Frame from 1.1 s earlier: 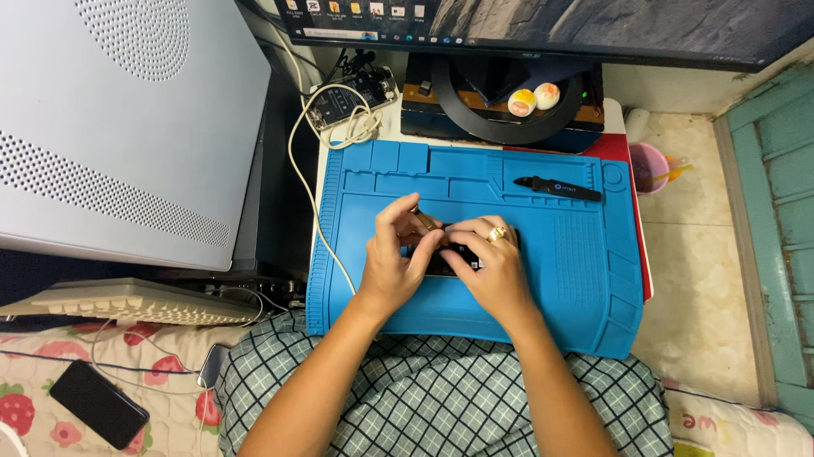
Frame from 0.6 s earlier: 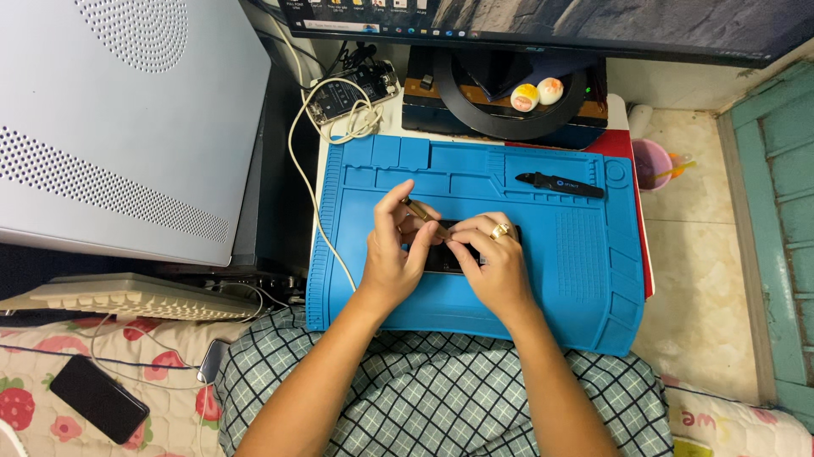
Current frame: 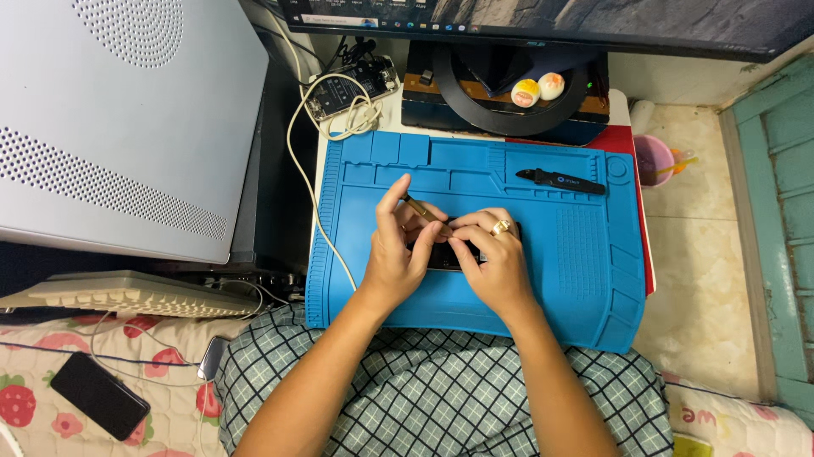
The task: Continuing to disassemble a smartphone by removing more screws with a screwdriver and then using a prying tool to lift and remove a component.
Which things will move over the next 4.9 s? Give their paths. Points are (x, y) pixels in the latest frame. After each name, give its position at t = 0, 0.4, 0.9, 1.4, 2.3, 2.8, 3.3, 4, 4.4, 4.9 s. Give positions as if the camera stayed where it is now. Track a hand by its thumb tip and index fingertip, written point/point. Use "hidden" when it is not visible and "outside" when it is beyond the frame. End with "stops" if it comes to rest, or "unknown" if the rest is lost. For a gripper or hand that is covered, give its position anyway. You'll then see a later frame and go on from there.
small brass-colored screwdriver: (424, 212) (422, 212) (421, 212) (424, 212) (423, 212) (423, 211) (423, 211) (395, 197) (396, 190) (383, 189)
left hand: (436, 222)/(407, 176) (435, 221)/(404, 175) (430, 220)/(400, 174) (433, 221)/(404, 175) (431, 221)/(404, 174) (431, 221)/(405, 175) (431, 220)/(406, 176) (412, 205)/(380, 163) (408, 200)/(377, 155) (396, 200)/(367, 152)
right hand: (451, 235)/(453, 244) (451, 236)/(455, 244) (454, 235)/(454, 244) (450, 236)/(453, 240) (451, 235)/(453, 241) (451, 236)/(452, 241) (451, 236)/(452, 242) (431, 265)/(448, 230) (439, 276)/(459, 221) (437, 276)/(457, 223)

